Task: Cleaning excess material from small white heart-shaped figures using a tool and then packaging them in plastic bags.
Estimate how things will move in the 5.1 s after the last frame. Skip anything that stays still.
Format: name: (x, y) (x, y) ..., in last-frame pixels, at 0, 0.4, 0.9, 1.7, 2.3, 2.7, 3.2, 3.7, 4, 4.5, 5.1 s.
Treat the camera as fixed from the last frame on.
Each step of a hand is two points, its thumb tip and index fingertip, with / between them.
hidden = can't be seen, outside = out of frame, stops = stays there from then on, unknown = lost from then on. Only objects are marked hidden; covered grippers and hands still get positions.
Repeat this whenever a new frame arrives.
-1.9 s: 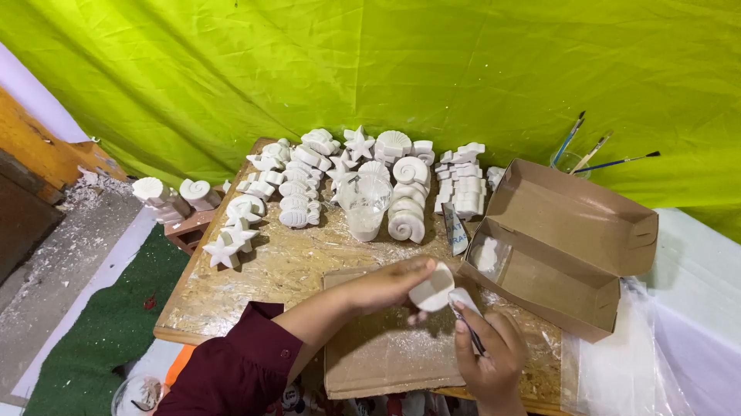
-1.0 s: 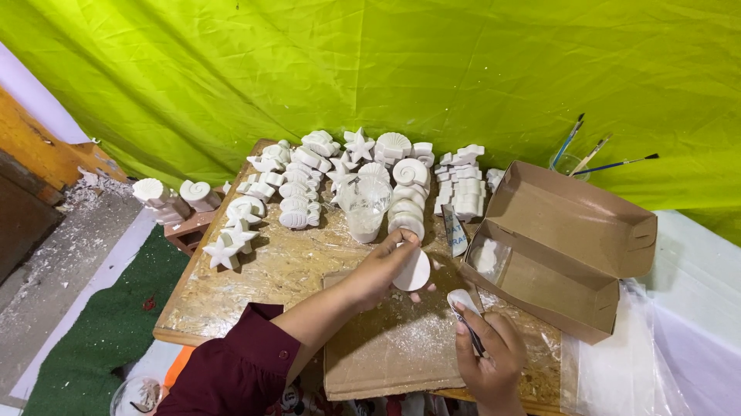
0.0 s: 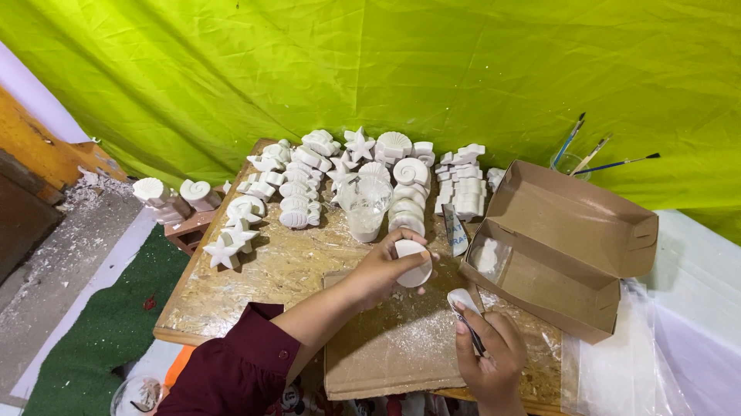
white plaster spiral shell figure: (412, 265) (407, 268) (422, 260) (419, 272) (411, 274) (411, 274) (417, 275) (418, 260) (421, 270) (429, 282) (426, 287)
folded sandpaper tool: (464, 311) (464, 312) (466, 310) (468, 311) (467, 311) (466, 311) (465, 311) (464, 312) (464, 311) (431, 314) (439, 318)
left hand: (425, 259)/(425, 246) (410, 234)/(422, 240) (410, 240)/(431, 225) (416, 237)/(444, 257) (420, 239)/(432, 274) (421, 246)/(439, 263) (411, 233)/(434, 255) (409, 230)/(439, 250) (408, 233)/(447, 256) (421, 247)/(430, 288) (421, 248)/(440, 287)
right hand: (460, 324)/(463, 309) (460, 325)/(464, 307) (462, 324)/(464, 305) (464, 325)/(467, 307) (463, 325)/(465, 306) (461, 325)/(464, 307) (461, 325)/(464, 305) (460, 328)/(463, 305) (459, 328)/(464, 305) (435, 327)/(427, 307) (442, 331)/(435, 312)

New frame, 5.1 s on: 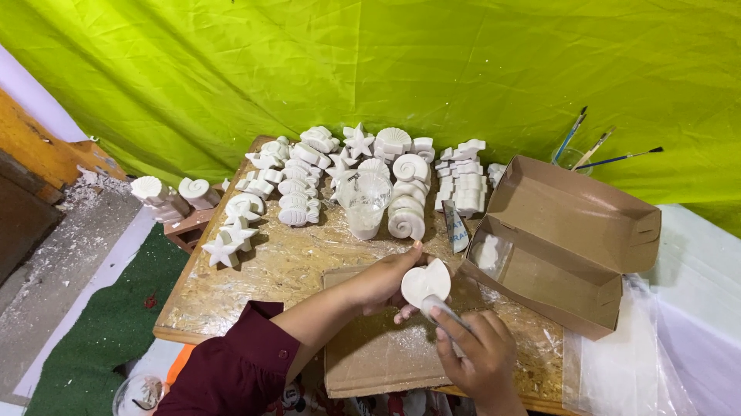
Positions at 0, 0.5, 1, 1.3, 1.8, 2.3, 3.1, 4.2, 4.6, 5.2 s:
white plaster spiral shell figure: (426, 284) (424, 298) (421, 302) (416, 320) (413, 313) (412, 320) (415, 315) (424, 284) (417, 284) (425, 277)
folded sandpaper tool: (440, 315) (461, 308) (446, 317) (452, 315) (439, 328) (446, 320) (453, 322) (470, 314) stops
left hand: (421, 245)/(441, 284) (425, 252)/(447, 290) (428, 254)/(442, 305) (432, 264)/(432, 332) (425, 254)/(431, 323) (428, 260)/(438, 336) (424, 255)/(444, 329) (431, 264)/(439, 271) (424, 248)/(441, 273) (429, 257)/(440, 263)
right hand: (442, 329)/(435, 310) (459, 322)/(455, 300) (450, 333)/(439, 313) (454, 329)/(445, 312) (445, 340)/(433, 324) (451, 336)/(439, 319) (456, 339)/(447, 322) (467, 331)/(469, 314) stops

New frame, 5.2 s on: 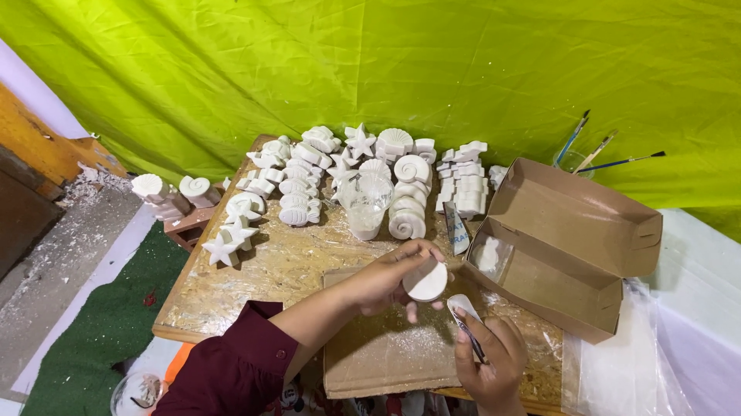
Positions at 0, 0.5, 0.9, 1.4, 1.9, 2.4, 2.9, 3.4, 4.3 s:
white plaster spiral shell figure: (425, 278) (426, 275) (425, 270) (423, 287) (423, 284) (419, 284) (423, 288) (426, 279) (441, 277)
left hand: (429, 258)/(440, 264) (433, 278)/(440, 259) (432, 274)/(444, 240) (434, 286)/(431, 263) (434, 280)/(440, 269) (434, 280)/(435, 263) (434, 277)/(435, 264) (431, 267)/(437, 256) (434, 299)/(449, 244)

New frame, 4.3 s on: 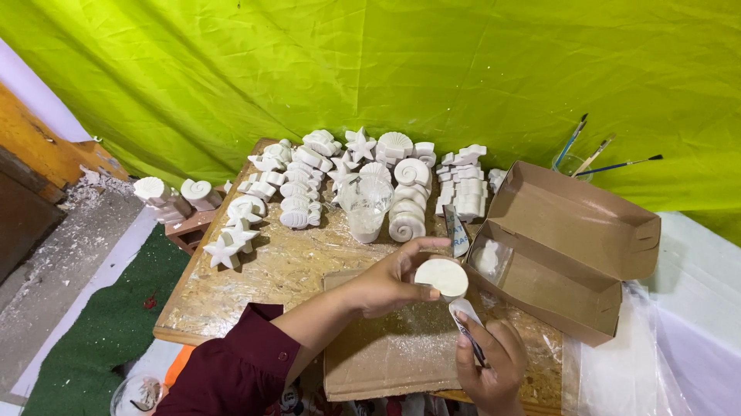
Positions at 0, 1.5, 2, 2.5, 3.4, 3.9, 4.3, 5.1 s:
white plaster spiral shell figure: (441, 278) (449, 283) (449, 285) (447, 286) (447, 286) (440, 284) (419, 266) (430, 286)
folded sandpaper tool: (467, 320) (484, 308) (469, 319) (476, 318) (466, 320) (481, 315) (470, 321) (452, 315)
left hand: (434, 300)/(449, 246) (443, 308)/(450, 252) (440, 309)/(448, 254) (440, 312)/(445, 256) (441, 309)/(444, 257) (438, 288)/(438, 258) (414, 237)/(441, 244) (428, 258)/(445, 296)
right hand: (463, 336)/(463, 315) (475, 327)/(479, 319) (465, 335)/(468, 313) (468, 335)/(473, 316) (462, 335)/(463, 315) (475, 333)/(477, 319) (467, 340)/(469, 323) (449, 332)/(450, 310)

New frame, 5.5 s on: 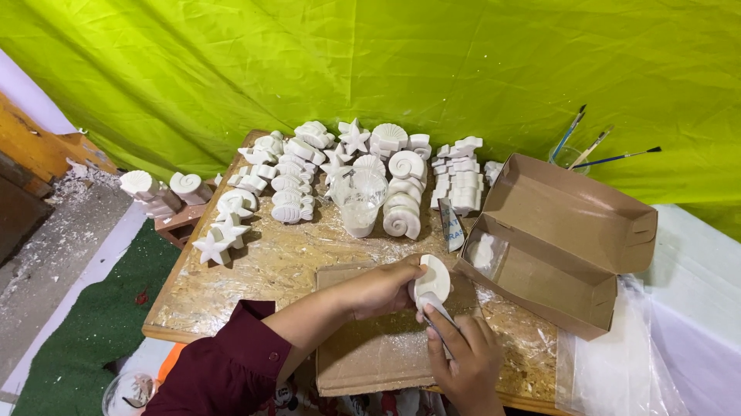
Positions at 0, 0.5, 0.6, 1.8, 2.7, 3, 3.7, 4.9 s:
white plaster spiral shell figure: (431, 282) (429, 275) (429, 274) (433, 278) (431, 279) (431, 281) (429, 279) (417, 259)
folded sandpaper tool: (437, 313) (445, 308) (449, 307) (441, 311) (450, 310) (447, 313) (464, 309) (463, 312)
left hand: (427, 269)/(438, 289) (423, 262)/(437, 266) (423, 261)/(438, 267) (424, 265)/(433, 256) (424, 264)/(422, 253) (424, 266)/(430, 260) (426, 266)/(442, 268) (431, 294)/(430, 234)
right hand: (432, 328)/(429, 307) (443, 323)/(441, 303) (445, 322)/(444, 301) (440, 324)/(437, 307) (446, 330)/(448, 311) (442, 332)/(443, 314) (456, 327)/(462, 307) (457, 331)/(463, 312)

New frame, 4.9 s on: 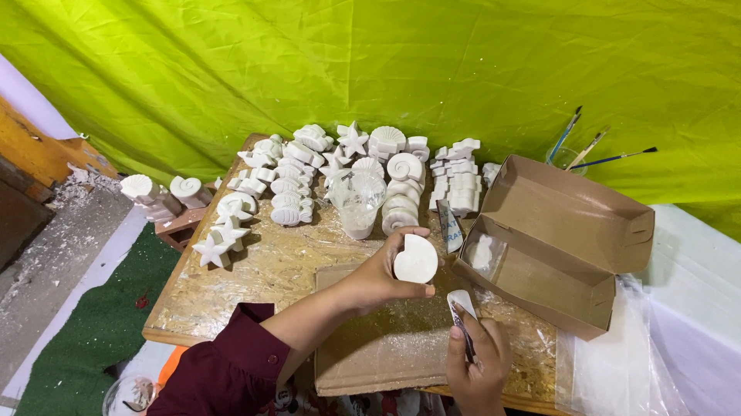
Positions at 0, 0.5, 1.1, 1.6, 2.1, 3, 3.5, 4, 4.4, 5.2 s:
white plaster spiral shell figure: (416, 260) (413, 257) (413, 254) (407, 251) (406, 255) (427, 276) (436, 300) (437, 311) stops
folded sandpaper tool: (462, 312) (460, 313) (460, 312) (459, 312) (458, 313) (464, 313) (450, 317) (450, 318) (444, 326) (451, 318)
left hand: (429, 295)/(428, 235) (423, 283)/(424, 241) (425, 286)/(422, 234) (423, 276)/(418, 234) (422, 272)/(422, 236) (426, 314)/(444, 236) (423, 334)/(457, 266) (423, 345)/(466, 291) (420, 345)/(457, 285) (416, 343)/(460, 294)
right hand: (456, 331)/(461, 312) (455, 333)/(460, 314) (453, 331)/(459, 310) (455, 331)/(459, 310) (453, 332)/(459, 311) (458, 332)/(464, 310) (446, 332)/(449, 309) (449, 333)/(447, 317) (442, 339)/(436, 322) (448, 335)/(451, 315)

